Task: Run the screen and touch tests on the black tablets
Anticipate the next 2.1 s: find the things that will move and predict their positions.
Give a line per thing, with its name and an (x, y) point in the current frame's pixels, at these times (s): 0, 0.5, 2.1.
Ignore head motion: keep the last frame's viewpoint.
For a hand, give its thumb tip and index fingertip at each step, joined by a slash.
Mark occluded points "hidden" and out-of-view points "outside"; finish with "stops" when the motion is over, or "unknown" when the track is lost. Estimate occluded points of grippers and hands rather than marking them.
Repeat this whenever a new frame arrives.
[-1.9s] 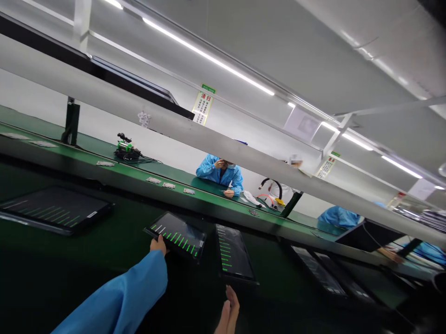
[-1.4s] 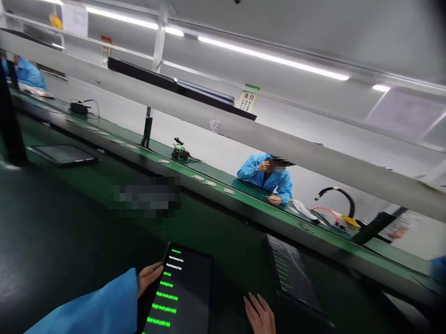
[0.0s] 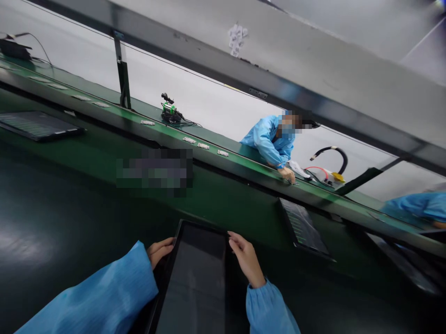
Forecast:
black tablet: (194, 286) (190, 300) (199, 299)
right hand: (230, 239)/(227, 232) (173, 330)/(183, 301) (225, 313)/(230, 319)

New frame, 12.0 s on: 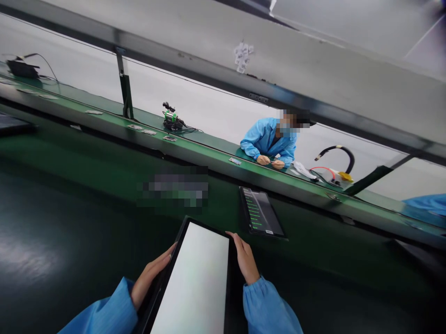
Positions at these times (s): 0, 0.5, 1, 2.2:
black tablet: (194, 286) (194, 285) (191, 297) (191, 301)
right hand: (236, 231)/(227, 231) (228, 241)/(229, 229) outside (188, 333)/outside

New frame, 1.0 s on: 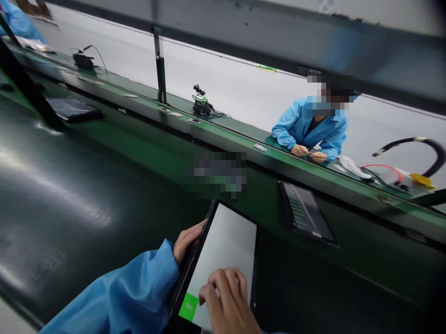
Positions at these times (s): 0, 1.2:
right hand: (206, 320)/(206, 307) (219, 295)/(224, 299)

